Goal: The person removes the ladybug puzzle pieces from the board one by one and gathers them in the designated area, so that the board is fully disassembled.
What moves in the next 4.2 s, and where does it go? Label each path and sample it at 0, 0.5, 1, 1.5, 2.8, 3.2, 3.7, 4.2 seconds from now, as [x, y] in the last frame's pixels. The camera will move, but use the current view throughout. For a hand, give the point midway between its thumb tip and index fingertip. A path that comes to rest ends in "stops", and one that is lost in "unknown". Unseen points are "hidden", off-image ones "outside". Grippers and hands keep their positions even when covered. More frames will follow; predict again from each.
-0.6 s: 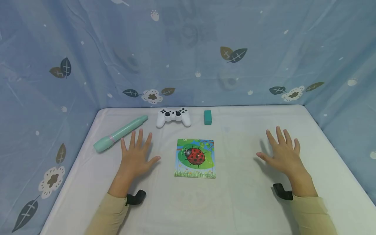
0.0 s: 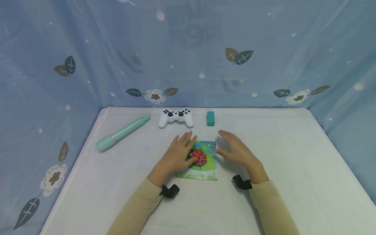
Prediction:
blue and green corner puzzle piece: [209, 148] [208, 148] [208, 147] [208, 148] [281, 141] [284, 141] [284, 142] hidden
left hand: [197, 148] [205, 153] stops
right hand: [219, 142] [209, 151] [210, 151] [211, 147] [286, 139] [289, 140] [289, 139] [269, 138]

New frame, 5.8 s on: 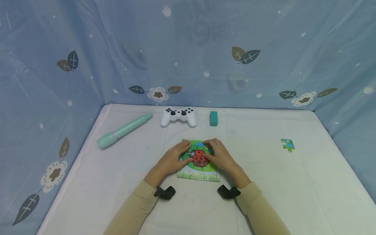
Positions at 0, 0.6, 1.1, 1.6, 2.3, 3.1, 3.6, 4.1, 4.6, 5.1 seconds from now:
blue, green and red edge puzzle piece: [200, 148] [200, 147] [202, 144] [224, 139] [264, 140] stops
right hand: [203, 149] [203, 148] [206, 145] [229, 141] [269, 142] [271, 143] [268, 139] [239, 140] [204, 145] [192, 153]

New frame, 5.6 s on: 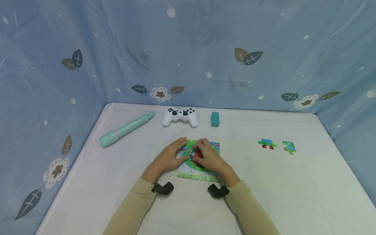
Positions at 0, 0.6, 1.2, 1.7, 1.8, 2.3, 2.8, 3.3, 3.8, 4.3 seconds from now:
green corner puzzle piece with ladybug eye: [190, 148] [190, 146] [191, 146] [198, 142] [203, 141] [235, 137] [246, 140] stops
right hand: [193, 154] [194, 149] [194, 146] [201, 143] [206, 142] [239, 137] [252, 140] [253, 140] [243, 138] [216, 159]

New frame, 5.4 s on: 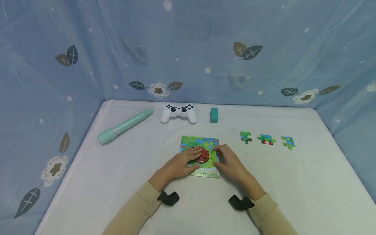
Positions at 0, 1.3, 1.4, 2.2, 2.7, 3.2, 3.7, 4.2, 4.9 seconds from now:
red and light green puzzle piece: [210, 156] [231, 148] [236, 148] [283, 153] [291, 156] stops
right hand: [214, 157] [238, 149] [243, 149] [291, 153] [298, 156] [298, 157] [299, 156] [292, 151] [233, 152]

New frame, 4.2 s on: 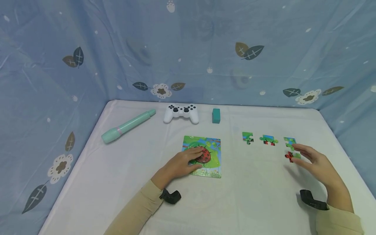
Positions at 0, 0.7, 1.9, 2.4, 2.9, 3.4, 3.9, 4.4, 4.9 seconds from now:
red black-spotted puzzle piece: hidden [201, 155] [202, 155] [202, 153] [204, 150] [215, 147] [241, 146] [264, 151] [272, 152]
right hand: [294, 151] [234, 152] [205, 156] [205, 155] [208, 152] [220, 148] [246, 148] [270, 150] [278, 154]

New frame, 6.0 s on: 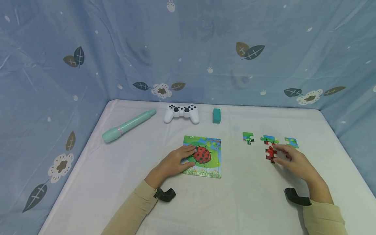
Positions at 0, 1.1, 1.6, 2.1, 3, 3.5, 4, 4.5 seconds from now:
green leaf edge puzzle piece: hidden [191, 155] [191, 155] [190, 154] [190, 154] [190, 154] [190, 153] [195, 149]
left hand: [196, 158] [188, 155] stops
right hand: [275, 153] [208, 152] [193, 152] [195, 154] [194, 155] [193, 156] [195, 154] [201, 149]

